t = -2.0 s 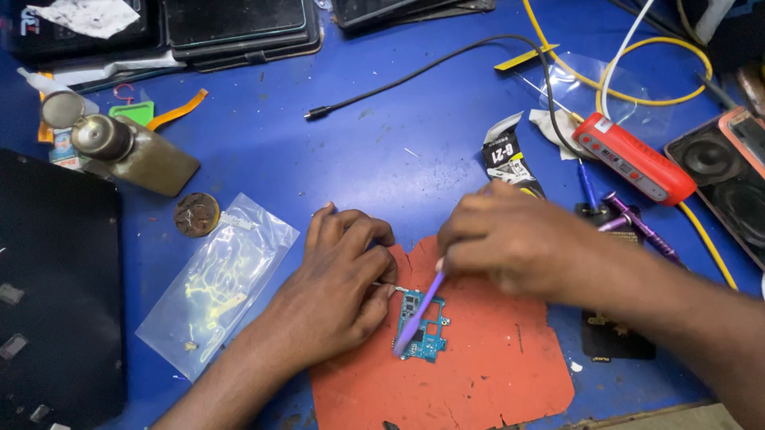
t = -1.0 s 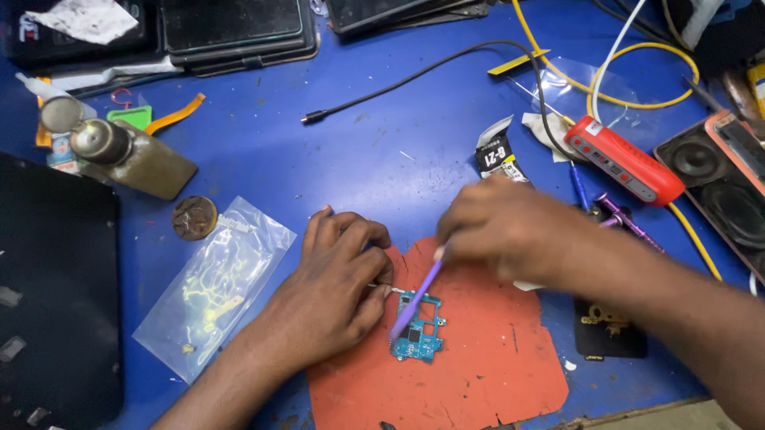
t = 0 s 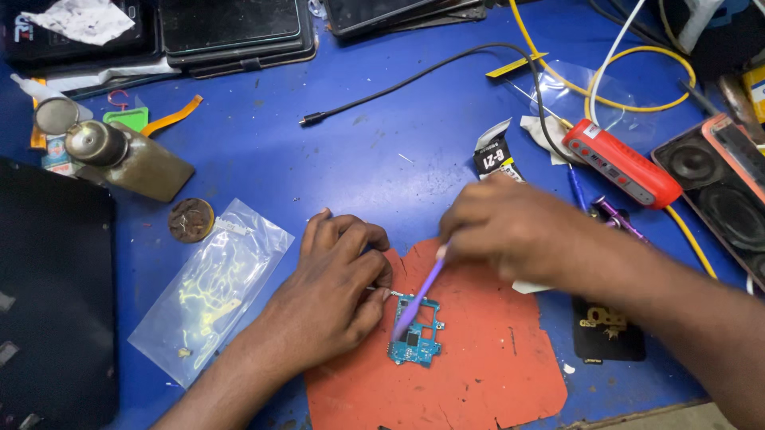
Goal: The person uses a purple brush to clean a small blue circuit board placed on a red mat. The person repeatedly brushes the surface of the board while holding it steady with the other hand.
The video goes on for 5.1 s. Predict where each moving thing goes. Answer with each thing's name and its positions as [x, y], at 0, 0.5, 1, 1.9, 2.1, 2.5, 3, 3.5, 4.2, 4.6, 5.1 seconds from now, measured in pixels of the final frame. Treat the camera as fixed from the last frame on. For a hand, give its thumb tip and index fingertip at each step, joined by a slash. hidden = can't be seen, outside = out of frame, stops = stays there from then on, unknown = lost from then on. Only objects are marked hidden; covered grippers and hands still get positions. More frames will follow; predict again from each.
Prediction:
purple brush: [417, 300] [409, 298] [423, 290] [409, 323] [421, 294] [403, 326] [424, 278] [405, 323] [402, 327] [414, 311] [413, 292]
right hand: [486, 265]/[444, 262] [470, 258]/[454, 260] [476, 255]/[445, 256] [469, 263]/[443, 268] [480, 259]/[445, 256] [479, 270]/[437, 271] [479, 249]/[452, 251] [482, 267]/[444, 270] [473, 271]/[442, 272] [484, 266]/[448, 268] [488, 264]/[447, 256]

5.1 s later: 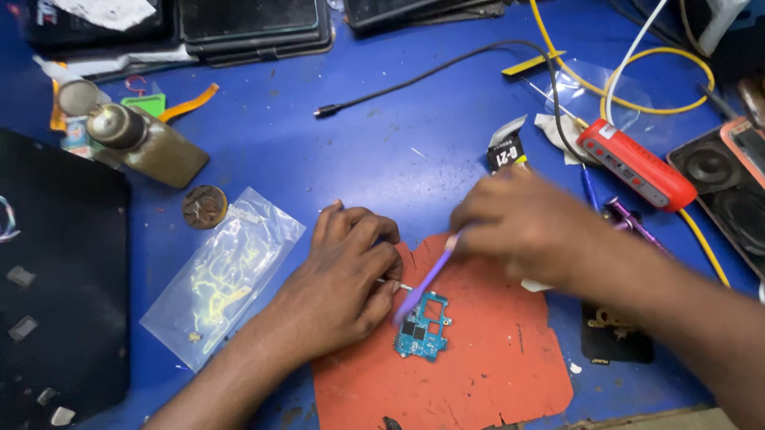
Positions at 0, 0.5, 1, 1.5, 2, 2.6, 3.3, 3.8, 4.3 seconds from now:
purple brush: [423, 285] [422, 294] [425, 282] [433, 301] [430, 340] [442, 338] [446, 320] [417, 337] [435, 276]
right hand: [501, 260]/[459, 251] [500, 255]/[460, 255] [501, 249]/[462, 246] [506, 273]/[462, 265] [504, 284]/[461, 282] [506, 287]/[471, 280] [510, 294]/[464, 280] [484, 286]/[451, 285] [486, 242]/[464, 245]

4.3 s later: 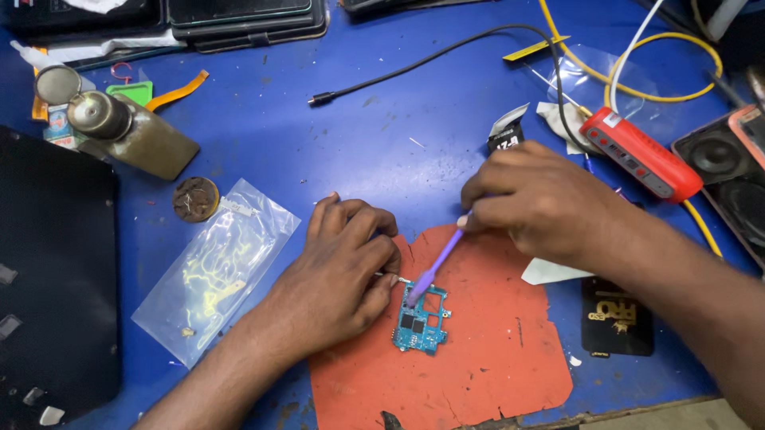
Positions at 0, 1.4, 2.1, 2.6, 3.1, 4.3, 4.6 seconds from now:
purple brush: [435, 266] [417, 285] [415, 308] [436, 270] [411, 320] [434, 259] [432, 267]
right hand: [486, 232]/[465, 235] [485, 241]/[466, 243] [489, 251]/[457, 251] [492, 238]/[457, 239] [493, 260]/[453, 260] [486, 223]/[466, 227] [488, 232]/[458, 236]

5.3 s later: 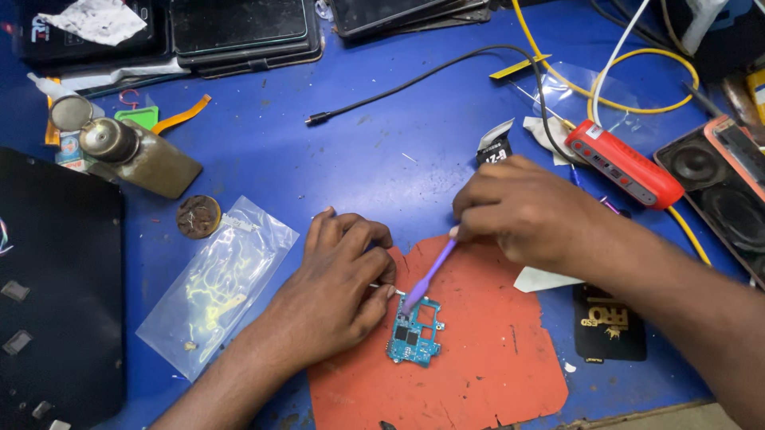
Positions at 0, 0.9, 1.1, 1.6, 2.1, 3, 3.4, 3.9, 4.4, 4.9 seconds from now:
purple brush: [429, 275] [414, 323] [413, 297] [418, 309] [413, 296] [424, 275] [414, 292] [414, 306] [411, 302] [421, 298]
right hand: [480, 246]/[458, 249] [486, 267]/[455, 272] [482, 262]/[447, 257] [481, 266]/[452, 268] [481, 250]/[453, 255] [475, 244]/[460, 248] [482, 258]/[449, 255] [480, 267]/[450, 266] [478, 260]/[445, 259] [475, 260]/[443, 261]

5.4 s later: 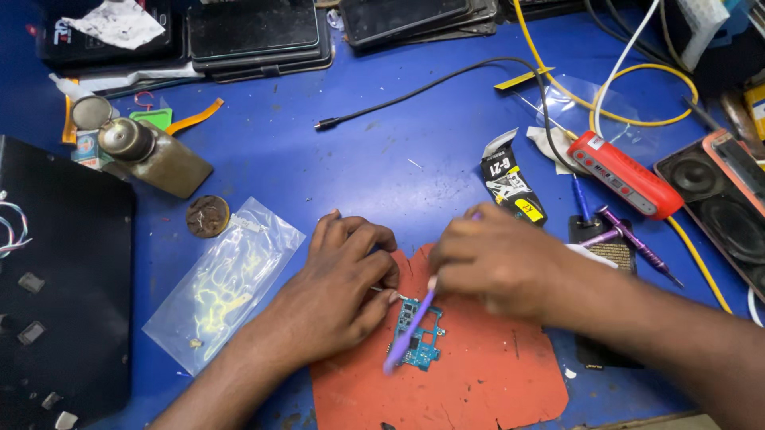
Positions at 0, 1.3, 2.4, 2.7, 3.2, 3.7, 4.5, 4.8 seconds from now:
purple brush: [410, 330] [444, 315] [467, 281] [465, 269] [460, 299] [466, 294] [462, 290] [451, 296]
small blue circuit board: [416, 334] [433, 309] [432, 304] stops
right hand: [487, 277]/[452, 277] [490, 265]/[480, 263] [492, 249]/[487, 246] [492, 231]/[490, 231] [513, 260]/[496, 256] [504, 252]/[485, 246] [502, 248]/[492, 249] [489, 262]/[470, 260]

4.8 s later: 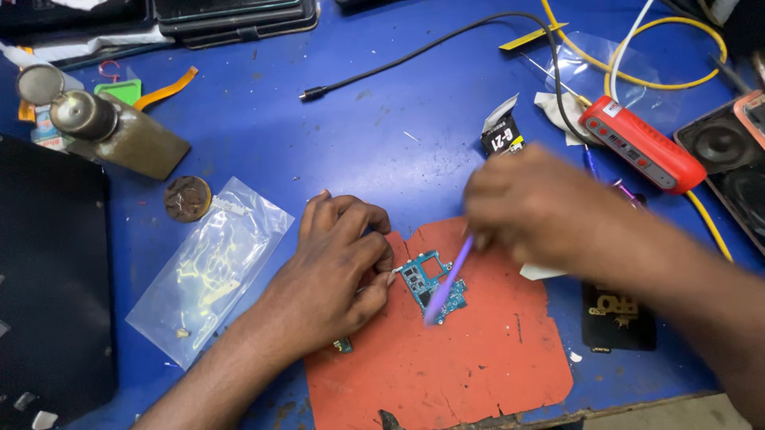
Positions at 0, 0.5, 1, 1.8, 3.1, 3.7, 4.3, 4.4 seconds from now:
purple brush: [449, 281] [449, 245] [439, 242] [438, 247] [422, 270] [433, 271] [437, 266] [424, 307]
small blue circuit board: [432, 287] [431, 290] [435, 291] [432, 294] [428, 299] [421, 300] stops
black B-21 glue tube: [502, 135] [502, 135] [502, 135] [530, 142] [532, 148] stops
right hand: [490, 244]/[470, 243] [483, 210]/[480, 201] [485, 214]/[479, 203] [502, 216]/[491, 211] [484, 224]/[470, 226] [490, 236]/[480, 233] [488, 240]/[467, 231] [478, 248]/[455, 250]

